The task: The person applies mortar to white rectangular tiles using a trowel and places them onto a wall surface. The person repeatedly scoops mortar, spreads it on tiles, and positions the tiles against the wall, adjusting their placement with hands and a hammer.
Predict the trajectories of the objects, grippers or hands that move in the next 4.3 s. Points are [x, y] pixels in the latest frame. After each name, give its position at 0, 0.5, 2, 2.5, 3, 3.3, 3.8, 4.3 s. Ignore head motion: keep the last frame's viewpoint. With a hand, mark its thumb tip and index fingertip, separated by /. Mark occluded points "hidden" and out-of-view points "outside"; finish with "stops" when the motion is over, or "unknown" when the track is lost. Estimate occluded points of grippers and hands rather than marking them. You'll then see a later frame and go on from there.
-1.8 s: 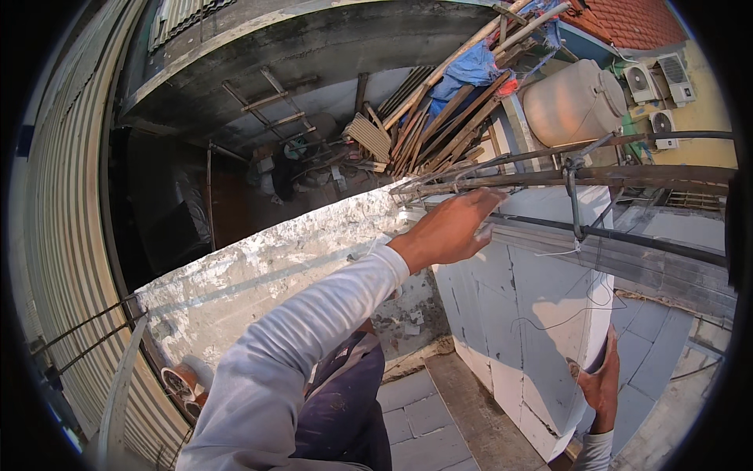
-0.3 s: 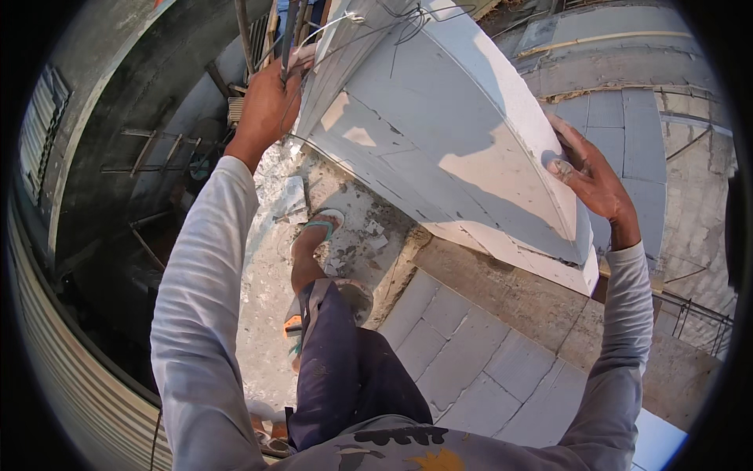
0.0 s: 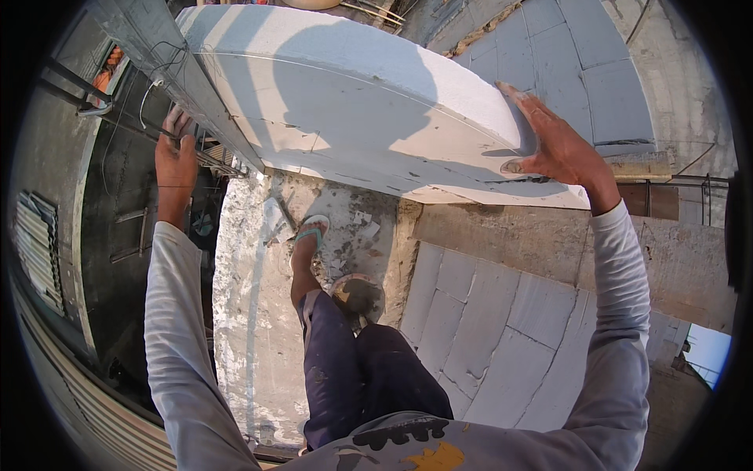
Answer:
large white block: [353, 82] [425, 90] [446, 118] [442, 117] [436, 121] [434, 119] [437, 89] [371, 87]
left hand: [187, 136]/[181, 107] [387, 126]/[447, 55] [358, 126]/[426, 70] [365, 121]/[431, 70] unknown
right hand: [507, 164]/[504, 86] [526, 141]/[520, 108] [520, 192]/[529, 141] [565, 137]/[565, 119] [523, 193]/[534, 140] [580, 119]/[574, 123] [555, 110]/[547, 132] [530, 104]/[530, 128]

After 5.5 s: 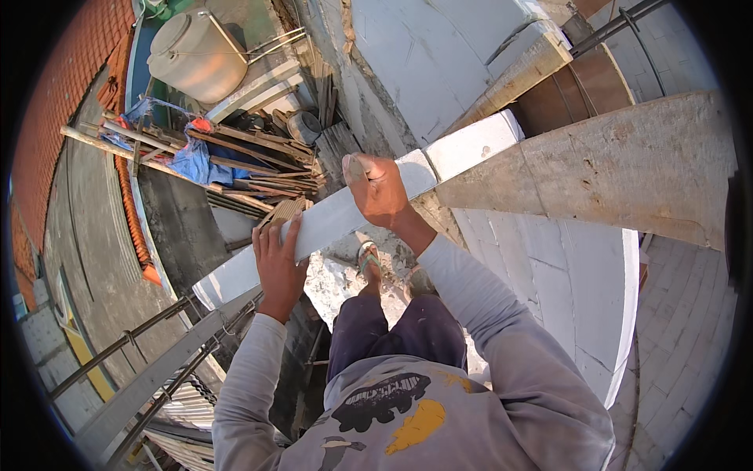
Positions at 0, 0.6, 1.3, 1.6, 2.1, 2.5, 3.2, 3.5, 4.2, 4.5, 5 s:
large white block: [318, 227] [335, 219] [339, 221] [338, 222] [333, 219] [318, 221] [306, 229] [305, 207] [313, 193] stops
left hand: [306, 257]/[299, 213] [370, 227]/[349, 181] [377, 223]/[375, 171] [376, 223]/[375, 171] [384, 203]/[377, 166] [387, 205]/[378, 168] [372, 264]/[343, 243] [401, 369]/[385, 361] [403, 407]/[392, 399] [397, 404]/[387, 396] [391, 313]/[371, 301]
right hand: [351, 164]/[356, 176] [478, 186]/[483, 182] [435, 187]/[417, 155] [435, 182]/[418, 150] [419, 122]/[421, 130] [399, 135]/[400, 156] [372, 163]/[375, 152] [362, 164]/[363, 136] [509, 275]/[513, 258] [484, 328]/[485, 314] [473, 343]/[473, 335]

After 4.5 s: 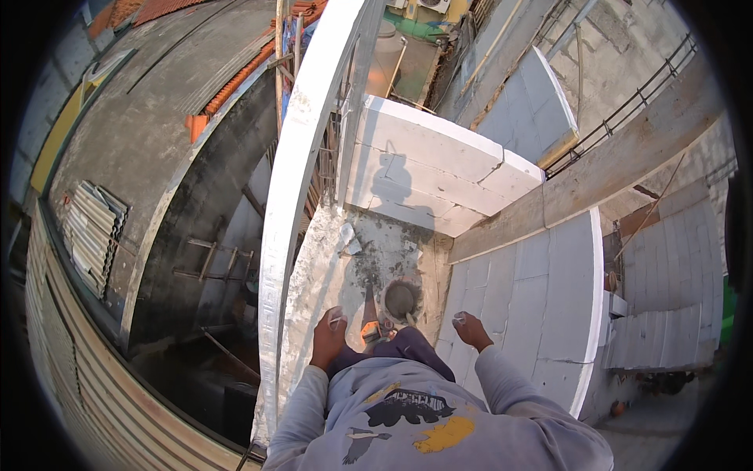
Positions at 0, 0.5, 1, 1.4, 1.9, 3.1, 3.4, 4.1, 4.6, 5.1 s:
left hand: [345, 318]/[340, 308] [413, 232]/[399, 223] [444, 163]/[422, 165] [451, 196]/[435, 185] [387, 315]/[382, 307] [341, 153]/[319, 140] [342, 150]/[321, 134] [332, 210]/[314, 197] [342, 146]/[324, 120] [342, 139]/[328, 109]
right hand: [454, 321]/[457, 314] [422, 352]/[423, 349] [418, 378]/[420, 374] [420, 376]/[421, 371] [424, 359]/[424, 356] [414, 334]/[416, 331] [413, 333]/[416, 330] [413, 306]/[416, 305] [406, 280]/[412, 273] [395, 282]/[402, 276]

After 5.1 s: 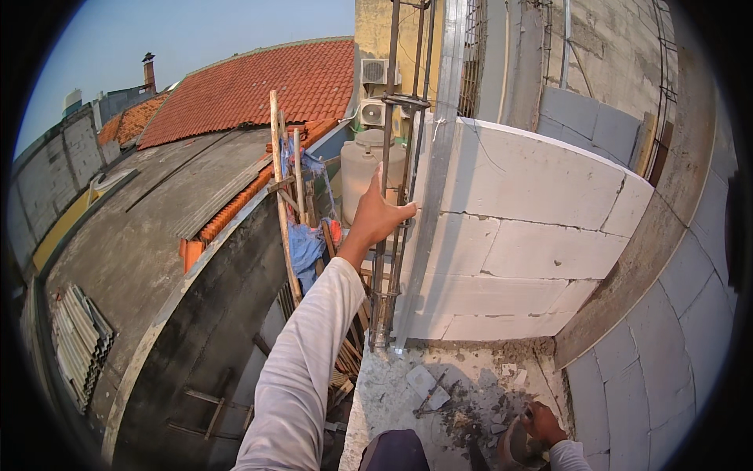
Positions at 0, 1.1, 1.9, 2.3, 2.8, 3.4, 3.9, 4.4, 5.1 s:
large white block: [529, 177] [529, 177] [529, 177] [529, 177] [529, 177] [533, 182] [526, 187] [505, 174] [526, 185]
claw hammer with wooden handle: hidden hidden hidden hidden hidden [565, 439] [565, 439] [545, 461] [578, 441]
left hand: [418, 208]/[380, 165] [417, 205]/[379, 160] [386, 220]/[360, 200] [363, 326]/[354, 316] [562, 200]/[570, 178] [556, 176]/[559, 148] [553, 175]/[553, 139] [551, 159]/[542, 135] [553, 182]/[547, 142]
right hand: [522, 421]/[529, 409] [530, 432]/[536, 419] [551, 429]/[555, 418] [587, 432]/[588, 427] [591, 440]/[584, 440] [597, 467]/[594, 465] [587, 466]/[584, 465] outside [572, 457]/[574, 453]

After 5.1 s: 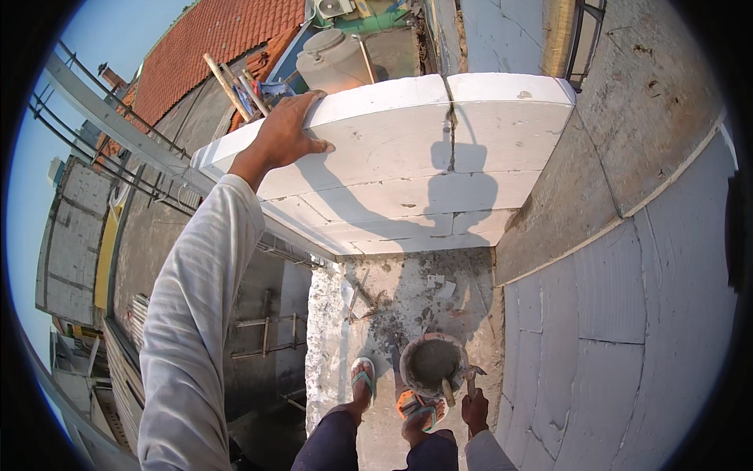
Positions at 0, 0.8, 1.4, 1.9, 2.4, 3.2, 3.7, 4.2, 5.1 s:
large white block: [335, 135] [321, 160] [326, 162] [325, 163] [323, 165] [321, 158] [321, 153] [320, 163] [322, 165]
claw hammer with wooden handle: [472, 384] [484, 97] [475, 69] [463, 107] [450, 83] [449, 120] [448, 117] [452, 120] [442, 133]
left hand: [326, 149]/[321, 92] [342, 159]/[346, 106] [345, 158]/[352, 106] [339, 158]/[347, 105] [392, 138]/[402, 106] [390, 140]/[402, 110] [386, 140]/[402, 112] [390, 148]/[402, 114] [314, 159]/[326, 120]
right hand: [466, 397]/[473, 393] [498, 121]/[499, 100] [484, 60]/[487, 52] [472, 101]/[471, 96] [461, 68]/[464, 69] [470, 97]/[468, 102] [467, 110]/[470, 110] [465, 109]/[466, 111] [463, 143]/[452, 117]

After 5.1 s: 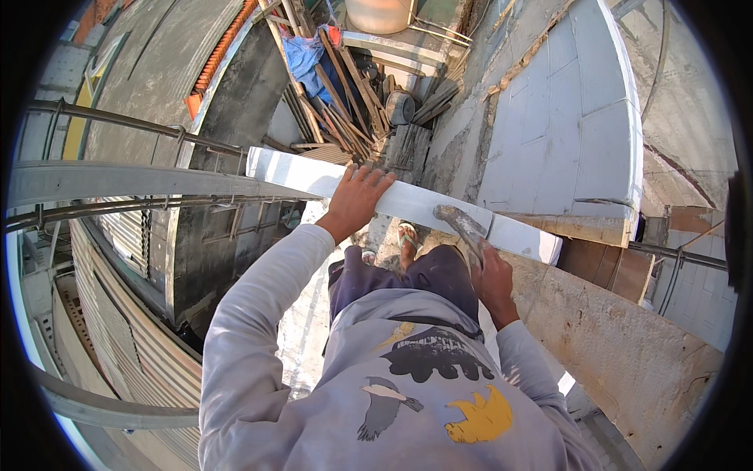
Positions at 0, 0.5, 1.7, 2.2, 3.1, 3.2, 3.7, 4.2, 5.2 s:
claw hammer with wooden handle: [466, 233] [473, 243] [525, 257] [450, 327] [430, 296] [431, 295] [433, 305] [433, 305] hidden
masonry trowel: hidden hidden hidden hidden [394, 323] [394, 323] [395, 318] [470, 302] [501, 251]
left hand: [371, 201]/[391, 174] [370, 202]/[389, 175] [368, 213]/[390, 172] [367, 228]/[391, 201] [334, 337]/[331, 319] [338, 342]/[334, 323] [346, 348]/[341, 331] [359, 316]/[357, 301] [337, 270]/[335, 260]
right hand: [473, 260]/[477, 239] [475, 265]/[480, 245] [505, 273]/[516, 265] [440, 335]/[449, 335] [419, 309]/[425, 304] [412, 314]/[419, 310] [389, 333]/[395, 330] [442, 347]/[453, 333] [468, 294]/[492, 282]

